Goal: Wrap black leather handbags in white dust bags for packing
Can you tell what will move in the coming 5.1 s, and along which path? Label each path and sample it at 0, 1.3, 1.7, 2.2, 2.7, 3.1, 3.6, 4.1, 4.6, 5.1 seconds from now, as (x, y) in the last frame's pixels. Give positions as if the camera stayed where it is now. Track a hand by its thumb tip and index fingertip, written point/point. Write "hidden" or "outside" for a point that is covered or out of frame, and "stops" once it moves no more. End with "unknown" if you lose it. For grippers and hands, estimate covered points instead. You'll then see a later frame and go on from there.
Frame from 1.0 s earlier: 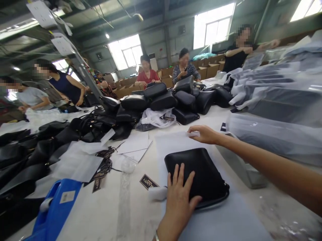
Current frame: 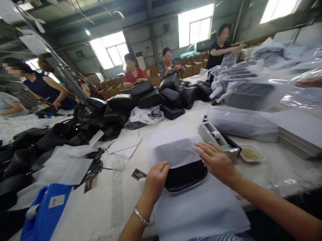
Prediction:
black leather handbag: (180, 165) (180, 163) (179, 163) (177, 164) (180, 161) (180, 161) (181, 159) (179, 158) stops
white wrapping sheet: (179, 157) (180, 169) (180, 166) (177, 165) (179, 163) (179, 162) (180, 161) (178, 160) stops
left hand: (167, 170)/(171, 167) (183, 182)/(180, 165) (184, 181)/(180, 168) (172, 171)/(178, 169) (171, 165)/(174, 167) (172, 162)/(173, 157) (181, 165)/(184, 158) stops
right hand: (202, 156)/(192, 150) (211, 212)/(210, 215) (202, 187)/(202, 190) (191, 169)/(188, 159) (193, 159)/(190, 160) (192, 155)/(189, 156) (187, 153)/(186, 150) (231, 142)/(232, 139) (228, 143)/(227, 146) (239, 149)/(238, 148)

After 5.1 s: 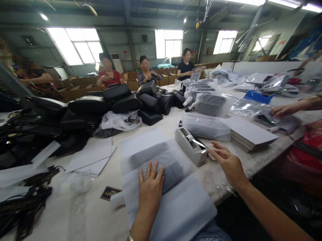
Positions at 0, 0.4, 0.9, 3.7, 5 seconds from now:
left hand: (160, 176)/(164, 167) (161, 176)/(164, 167) (161, 176)/(164, 167) (161, 176)/(163, 166) (138, 168)/(137, 152)
right hand: (208, 151)/(207, 150) (208, 158)/(207, 159) (206, 161)/(201, 161) (203, 155)/(202, 155) (145, 166)/(144, 160)

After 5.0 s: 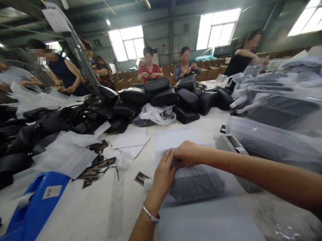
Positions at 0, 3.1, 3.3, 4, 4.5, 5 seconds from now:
black leather handbag: (194, 175) (194, 167) (196, 172) (181, 152) (188, 138) (279, 126)
white wrapping sheet: (194, 175) (194, 167) (196, 172) (181, 152) (188, 138) (279, 126)
left hand: (173, 166)/(173, 150) (189, 174)/(194, 164) (185, 170)/(190, 163) (163, 181)/(160, 164) (175, 146)/(170, 137) (192, 150)/(188, 142)
right hand: (180, 166)/(179, 159) (248, 125)/(247, 126) (240, 123)/(233, 121) (202, 161)/(192, 147) (205, 137)/(196, 127) (282, 122)/(285, 119)

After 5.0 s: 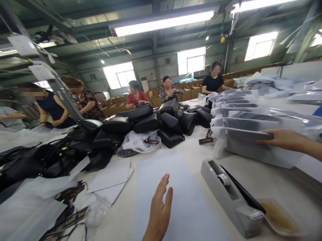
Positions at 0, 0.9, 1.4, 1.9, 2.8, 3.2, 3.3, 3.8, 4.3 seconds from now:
black leather handbag: hidden (56, 195) (56, 195) (103, 201) (135, 214) outside (167, 237) (163, 200) (172, 219)
right hand: (254, 140)/(256, 135) (180, 134)/(182, 135) (159, 153)/(158, 151) (113, 192)/(126, 179) (142, 208)/(140, 199) (174, 235)/(167, 216) (181, 231)/(174, 216) (184, 210)/(171, 202) outside

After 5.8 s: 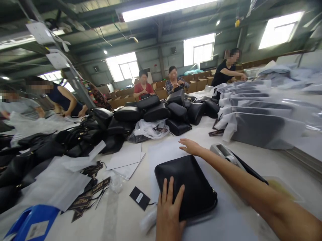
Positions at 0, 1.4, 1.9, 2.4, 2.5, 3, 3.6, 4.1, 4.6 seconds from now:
white wrapping sheet: (189, 191) (175, 154) (174, 154) (172, 156) (176, 158) (183, 180) (188, 196) (189, 199) (188, 187)
left hand: (176, 219)/(183, 185) (177, 196)/(184, 185) (175, 198)/(184, 186) (166, 178)/(167, 160) (161, 167)/(165, 154) (172, 199)/(174, 201) (191, 211)/(188, 190) (192, 210)/(188, 189) (186, 203)/(185, 196)
right hand: (179, 147)/(177, 142) (179, 145)/(180, 144) (178, 145)/(177, 145) (187, 151)/(180, 153) (192, 159)/(185, 162) (212, 183)/(201, 185) outside outside (202, 184)/(201, 186)

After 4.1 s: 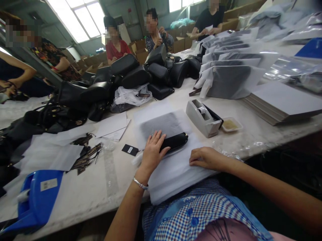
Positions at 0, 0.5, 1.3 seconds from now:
white wrapping sheet: (167, 142) (165, 133) (163, 134)
left hand: (168, 147)/(166, 135) (162, 143)/(163, 139) (156, 132)/(158, 124)
right hand: (191, 164)/(191, 165) (175, 129)/(175, 131) (168, 127)/(169, 127)

